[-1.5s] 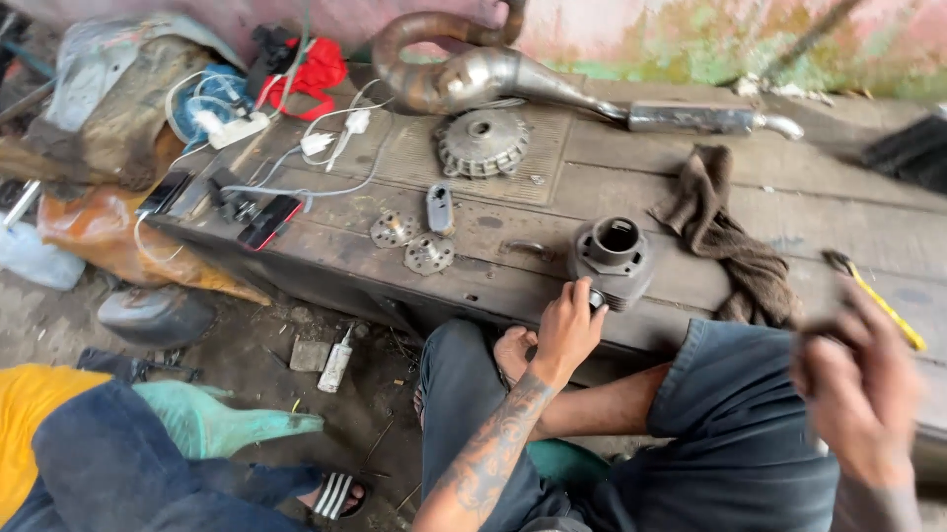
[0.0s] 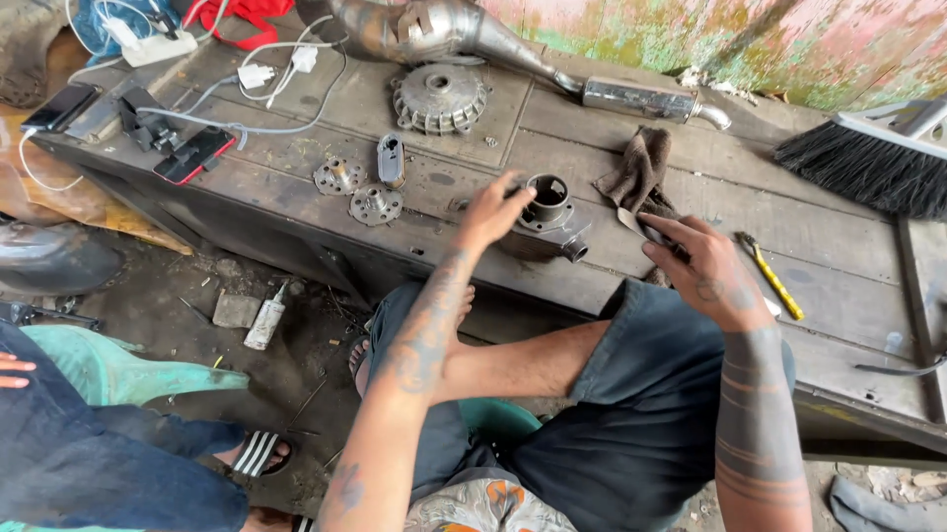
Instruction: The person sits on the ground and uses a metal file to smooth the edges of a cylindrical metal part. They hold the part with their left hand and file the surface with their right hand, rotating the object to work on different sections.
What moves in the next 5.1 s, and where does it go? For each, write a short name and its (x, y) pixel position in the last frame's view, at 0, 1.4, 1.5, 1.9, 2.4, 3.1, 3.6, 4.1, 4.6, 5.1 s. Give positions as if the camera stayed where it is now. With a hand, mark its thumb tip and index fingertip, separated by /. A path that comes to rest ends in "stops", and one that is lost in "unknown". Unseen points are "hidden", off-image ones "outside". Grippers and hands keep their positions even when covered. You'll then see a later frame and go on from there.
grey metal engine cylinder block: (543, 217) (551, 202) (551, 200) (552, 199) (552, 201) (552, 198) (555, 205) stops
flat metal file with silver tube handle: (688, 256) (672, 206) (670, 212) (666, 219) (662, 221) (651, 235) (650, 233) (656, 241) (653, 227) (656, 249)
left hand: (536, 191)/(522, 177) (565, 211)/(551, 166) (566, 210)/(550, 164) (567, 208)/(552, 161) (566, 210)/(553, 163) (566, 210)/(552, 163) (579, 202)/(545, 165) (569, 212)/(571, 170) (576, 203)/(557, 160) (569, 210)/(567, 162)
right hand: (641, 248)/(640, 217) (602, 219)/(606, 209) (601, 223)/(605, 213) (595, 220)/(600, 209) (596, 213)/(599, 203) (591, 205)/(594, 206) (590, 204)/(592, 203) (597, 210)/(600, 206) (594, 205)/(600, 201) (599, 218)/(608, 208)

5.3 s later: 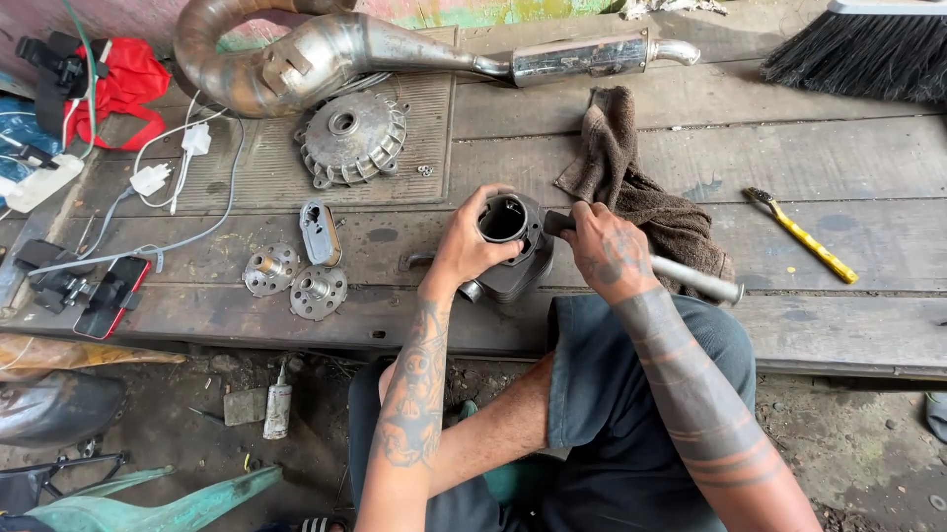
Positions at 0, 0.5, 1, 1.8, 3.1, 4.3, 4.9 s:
flat metal file with silver tube handle: (642, 259) (639, 268) (641, 262) (638, 258) (605, 212) (639, 272) (636, 269)
left hand: (523, 249)/(515, 188) (518, 247)/(509, 190) (524, 237)/(501, 181) (527, 237)/(502, 182) (519, 242)/(493, 191) (527, 226)/(490, 181) (528, 225)/(487, 182)
right hand: (568, 236)/(579, 223) (565, 245)/(566, 227) (564, 237)/(576, 228) (562, 233)/(571, 224) (577, 220)/(581, 215) (552, 244)/(556, 238) (550, 253)/(553, 239)

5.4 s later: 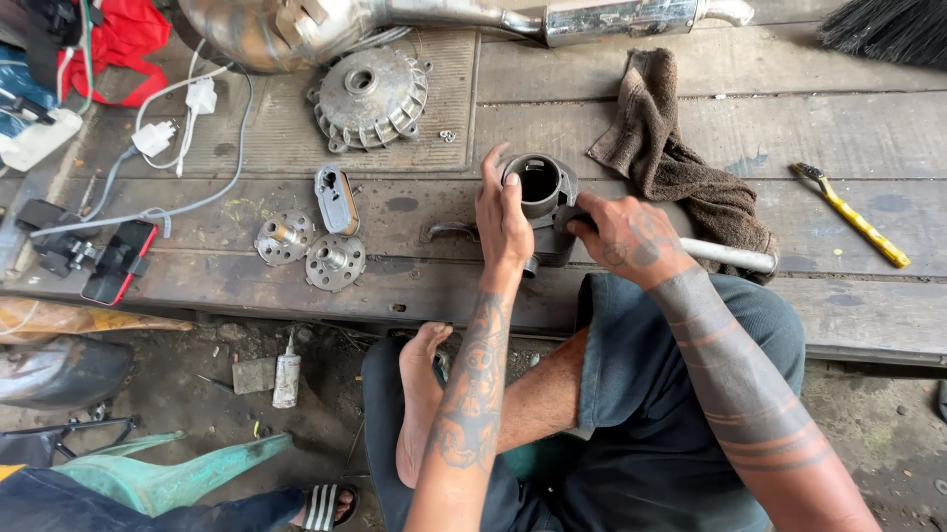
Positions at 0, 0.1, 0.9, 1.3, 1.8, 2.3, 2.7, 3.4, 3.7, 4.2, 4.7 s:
flat metal file with silver tube handle: (664, 242) (663, 234) (664, 247) (690, 247) (683, 243) (675, 252) (665, 258) (672, 256) stops
left hand: (508, 181)/(507, 148) (501, 187)/(494, 157) (536, 157)/(557, 162) (518, 163)/(544, 170) (516, 162)/(541, 169) (517, 164)/(542, 169) (515, 165)/(540, 168) (517, 166)/(543, 169) (510, 171)/(536, 176) (503, 176)/(522, 171) (548, 224)/(523, 166)
right hand: (576, 227)/(584, 208) (578, 224)/(584, 208) (572, 237)/(574, 225) (587, 233)/(610, 207) (581, 230)/(597, 203) (579, 228)/(592, 205) (578, 250)/(588, 219) (581, 247)/(592, 216) (579, 253)/(591, 219) (572, 264)/(582, 241) (574, 263)/(579, 229)

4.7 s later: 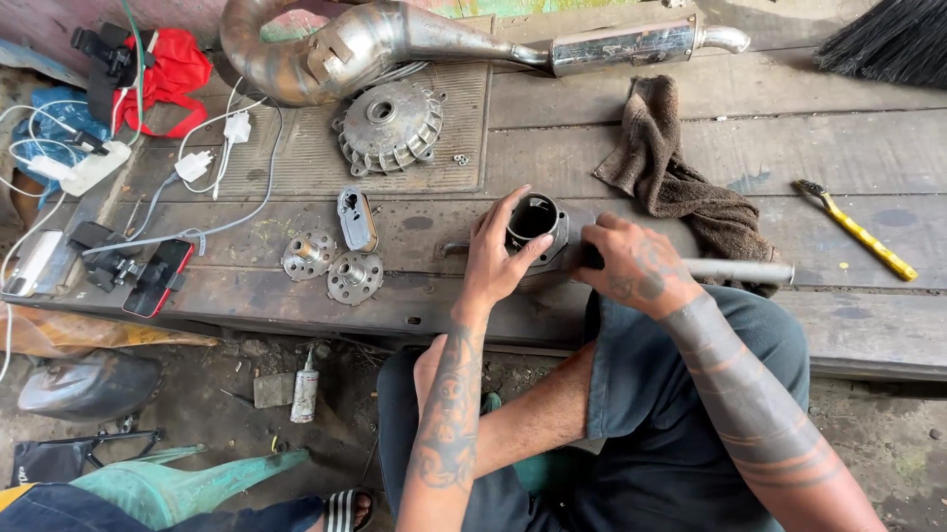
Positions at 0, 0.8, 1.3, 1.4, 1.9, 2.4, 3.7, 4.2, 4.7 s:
grey metal engine cylinder block: (536, 232) (550, 232) (554, 228) stops
flat metal file with silver tube handle: (679, 266) (698, 271) (699, 274) (700, 276) (700, 266) (700, 272) (695, 279) (702, 275) (684, 277)
left hand: (553, 238)/(529, 186) (575, 228)/(520, 202) (570, 236)/(528, 190) (570, 236)/(527, 190) (570, 236)/(525, 192) (588, 220)/(523, 199) (570, 220)/(540, 181) (570, 221)/(540, 181) (559, 222)/(538, 187)
right hand: (580, 277)/(585, 245) (596, 275)/(603, 244) (600, 268)/(609, 240) (597, 269)/(608, 243) (600, 263)/(613, 235) (606, 261)/(620, 232) (600, 261)/(615, 226) (631, 261)/(645, 228) (677, 294)/(672, 237)

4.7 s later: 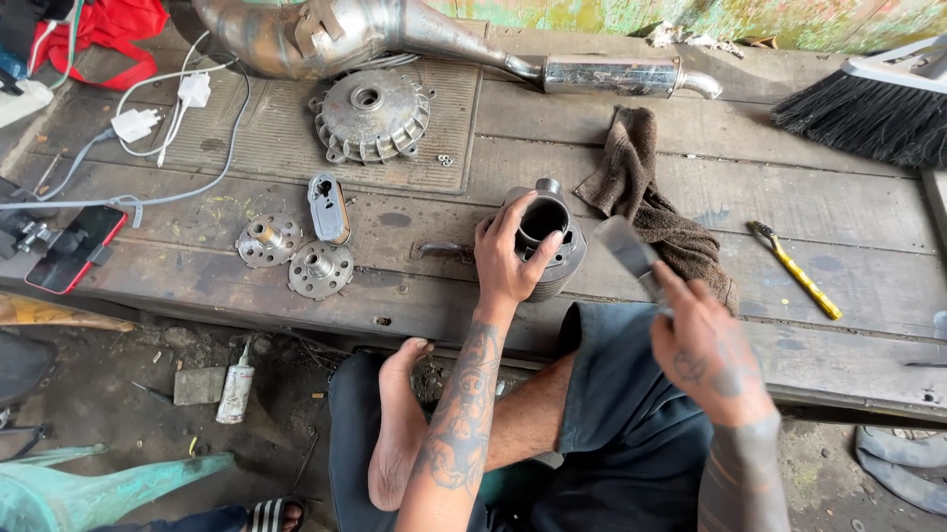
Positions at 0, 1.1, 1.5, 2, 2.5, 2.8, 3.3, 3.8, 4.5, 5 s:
flat metal file with silver tube handle: (669, 301) (617, 355) (596, 357) (597, 355) (599, 359) (601, 356) (600, 354) (597, 358) (607, 354) (605, 354)
left hand: (556, 236)/(537, 199) (597, 287)/(599, 300) (572, 295)/(566, 288) (575, 287)/(573, 288) (573, 297)/(578, 297) (571, 294)/(577, 299) (571, 293)/(576, 303) (571, 294)/(580, 297) (581, 290)/(583, 311) (584, 287)/(583, 311)
right hand: (662, 317)/(660, 263) (609, 343)/(624, 287) (594, 333)/(606, 283) (599, 326)/(604, 281) stops

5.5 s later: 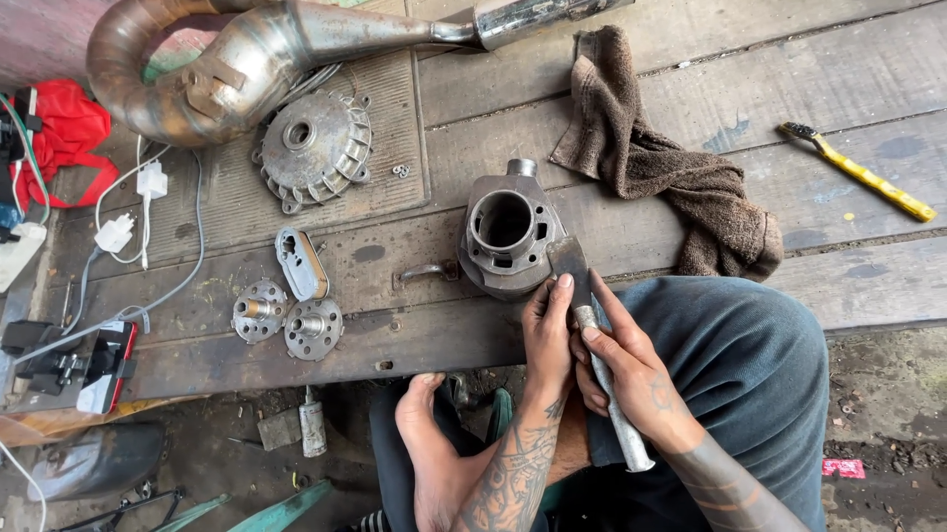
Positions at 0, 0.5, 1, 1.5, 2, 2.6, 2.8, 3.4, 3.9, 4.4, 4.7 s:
flat metal file with silver tube handle: (599, 352) (605, 355) (607, 359) (594, 348) (596, 357) (577, 365) (582, 362) (565, 371) (559, 372) (559, 378) (551, 366)
left hand: (566, 279)/(579, 295) (569, 281)/(577, 306) (559, 283)/(568, 311) (565, 302)/(556, 335) (565, 291)/(564, 311) (532, 308)/(530, 340) (535, 306)/(532, 339) (520, 301)/(529, 329) (487, 311)/(504, 330) (486, 317)/(463, 289) (487, 319)/(456, 289)
right hand: (587, 333)/(591, 269) (595, 336)/(594, 274) (599, 342)/(585, 279) (585, 375)/(570, 300) (582, 360)/(592, 287) (585, 415)/(574, 336) (601, 428)/(584, 349) (569, 435)/(572, 411) (566, 420)/(576, 402) (572, 417)/(583, 405) (555, 396)/(561, 383)

